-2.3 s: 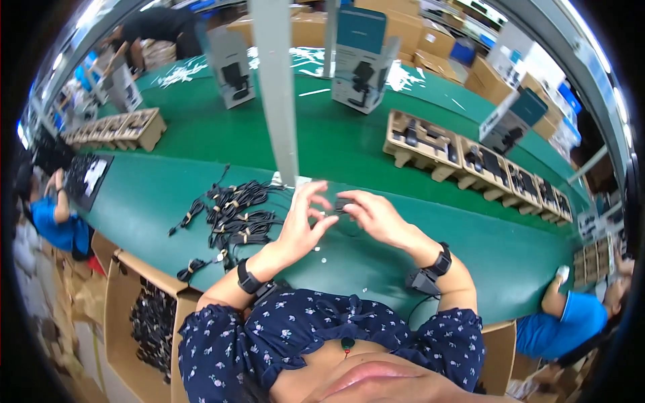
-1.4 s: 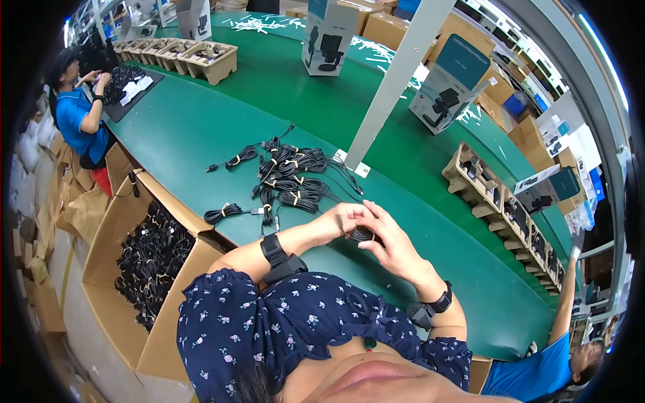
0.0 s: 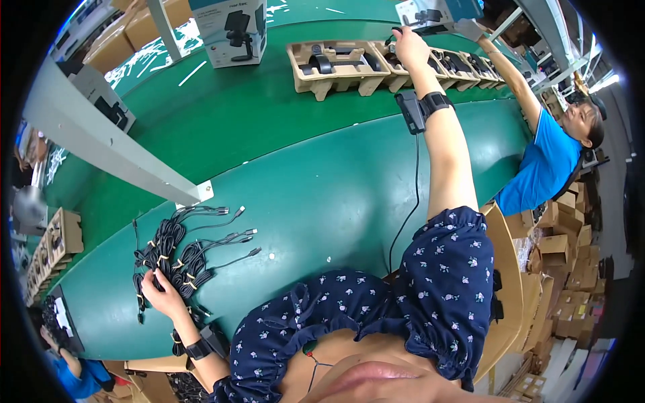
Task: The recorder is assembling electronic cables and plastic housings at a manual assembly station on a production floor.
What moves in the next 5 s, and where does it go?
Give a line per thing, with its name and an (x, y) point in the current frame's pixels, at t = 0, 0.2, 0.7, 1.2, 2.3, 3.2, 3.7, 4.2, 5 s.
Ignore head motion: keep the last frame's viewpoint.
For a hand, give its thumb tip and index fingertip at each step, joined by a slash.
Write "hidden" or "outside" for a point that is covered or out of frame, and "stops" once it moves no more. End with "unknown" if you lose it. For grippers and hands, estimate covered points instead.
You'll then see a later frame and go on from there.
coiled black USB cable: (158, 281) (157, 290) (163, 285) (161, 288) (258, 235) (278, 235) (280, 235) (284, 238) (295, 242)
flat black plastic pad: hidden hidden hidden hidden hidden (465, 237) (435, 144) (331, 79) (269, 83)
molded pulp tray with parts: (336, 65) (336, 65) (336, 65) (336, 65) (336, 65) (336, 65) (336, 65) (381, 62) (331, 93)
left hand: (157, 271)/(151, 271) (156, 279)/(152, 279) (162, 273)/(157, 275) (161, 276)/(157, 278) (251, 244)/(249, 234) (270, 244)/(268, 233) (277, 243)/(277, 230) (282, 249)/(280, 235) (294, 252)/(291, 239)
right hand: (396, 29)/(404, 29) (384, 37)/(392, 38) (389, 46)/(403, 47) (382, 49)/(391, 51) (454, 119)/(461, 104) (453, 237)/(459, 235) (445, 152)/(447, 152) (335, 72)/(338, 64) (279, 70)/(277, 56)

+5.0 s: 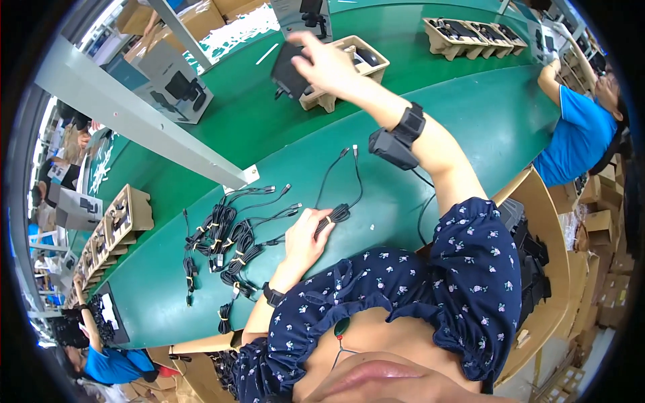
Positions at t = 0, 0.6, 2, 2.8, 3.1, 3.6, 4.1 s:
coiled black USB cable: (335, 216) (339, 218) (334, 217) (295, 195) (298, 176) (326, 206) (371, 42)
flat black plastic pad: (291, 71) (342, 173) (319, 96) stops
molded pulp tray with parts: (348, 71) (343, 84) stops
left hand: (334, 225)/(330, 212) (337, 227)/(335, 214) (336, 223)/(323, 205) (339, 230)/(306, 188) (324, 216)/(336, 220) (336, 226)/(338, 214) (331, 226)/(325, 205)
right hand: (298, 59)/(295, 47) (360, 167)/(342, 147) (338, 90)/(329, 77) (282, 203)/(265, 190) (303, 187)/(293, 172) (337, 212)/(322, 201) (370, 45)/(376, 36)

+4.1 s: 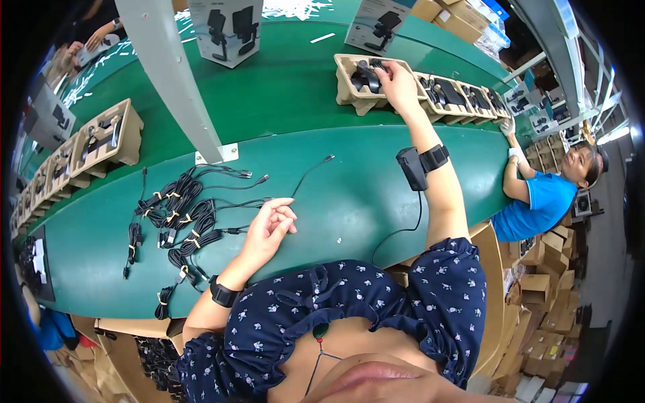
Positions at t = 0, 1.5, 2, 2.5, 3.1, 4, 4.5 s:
left hand: (292, 223)/(292, 201) (291, 217)/(299, 204) (305, 222)/(310, 212) (308, 228)/(311, 218) (308, 233)/(311, 225) stops
right hand: (378, 69)/(386, 63) (354, 75)/(361, 67) (356, 188)/(349, 181) (362, 177)/(354, 177) (355, 181)/(349, 183) (353, 186)/(346, 189) (350, 189)/(343, 192)

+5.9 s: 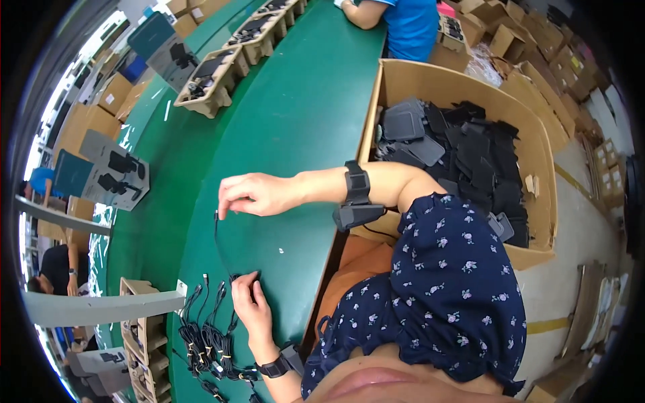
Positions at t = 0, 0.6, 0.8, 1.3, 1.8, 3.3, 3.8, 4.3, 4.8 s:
coiled black USB cable: (242, 279) (238, 281) (236, 282) (240, 277) (233, 279) (230, 285) (232, 283) (210, 307) (224, 294)
stack of black plastic pads: (403, 121) (403, 121) (399, 116) (394, 119) (405, 138) (228, 244) (212, 291) stops
flat black plastic pad: hidden hidden hidden hidden hidden (268, 266) (274, 274) (276, 281) (274, 281)
left hand: (257, 283)/(257, 276) (251, 283)/(250, 276) (251, 282)/(251, 274) (258, 280)/(260, 272) (258, 276)/(255, 268) (250, 279)/(227, 273) (245, 287)/(227, 288) (211, 308)/(202, 313) (236, 290)/(218, 291)
right hand: (237, 211)/(230, 220) (402, 100)/(411, 86) (404, 108)/(420, 95) (394, 130)/(402, 109) (407, 119)/(417, 112) (231, 206)/(221, 176) (302, 270)/(257, 272) (297, 286)/(263, 282) (300, 288)/(253, 297)

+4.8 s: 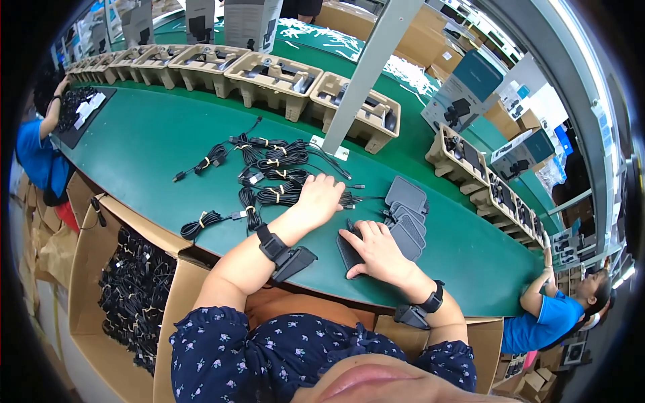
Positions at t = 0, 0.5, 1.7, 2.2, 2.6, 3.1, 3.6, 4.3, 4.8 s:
coiled black USB cable: (344, 198) (342, 186) (305, 181) stops
flat black plastic pad: (355, 251) (366, 261) (373, 202) (378, 208) (372, 196) (378, 186) (377, 198) (371, 181) (407, 174)
left hand: (339, 209)/(339, 189) (348, 184)/(347, 166) (364, 195)/(366, 196) (367, 203)/(365, 204) (362, 191)/(359, 198) (365, 194)/(367, 204) (363, 196)/(365, 213) (360, 204)/(363, 204) (357, 215)/(358, 207)
right hand: (353, 277)/(346, 231) (356, 265)/(358, 233) (399, 198)/(400, 202) (397, 204)/(397, 200) (395, 200)/(397, 201) (409, 194)/(397, 192) (392, 216)/(380, 178) (383, 193)/(385, 182) (420, 185)/(419, 179)

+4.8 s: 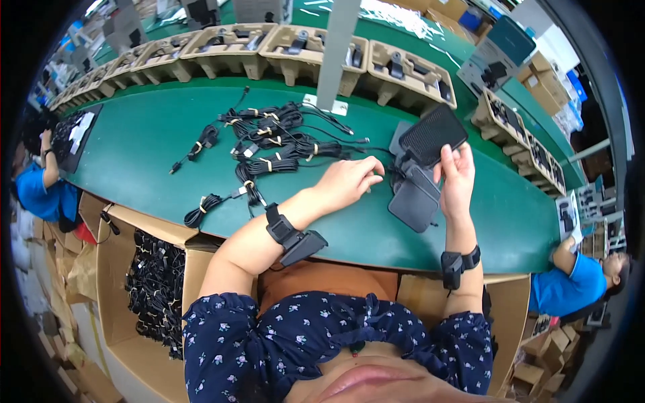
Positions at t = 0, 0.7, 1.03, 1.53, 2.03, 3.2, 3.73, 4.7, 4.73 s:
coiled black USB cable: (317, 149) (358, 152) (375, 168) (366, 166) (369, 149) (377, 137) (436, 68) hidden hidden
flat black plastic pad: (433, 136) (487, 113) (460, 75) (445, 80) stops
left hand: (380, 180)/(380, 171) (345, 162)/(344, 147) (370, 178)/(366, 165) (363, 175)/(370, 158) (374, 160)/(376, 131) (364, 144)/(362, 142) (364, 184)/(369, 170) stops
right hand: (446, 145)/(445, 137) (491, 121)/(492, 121) (468, 77)/(474, 77) (445, 86)/(452, 77) (372, 160)/(369, 135) (382, 147)/(386, 119) (436, 63)/(443, 61) (431, 68)/(441, 70) (431, 70)/(441, 71)

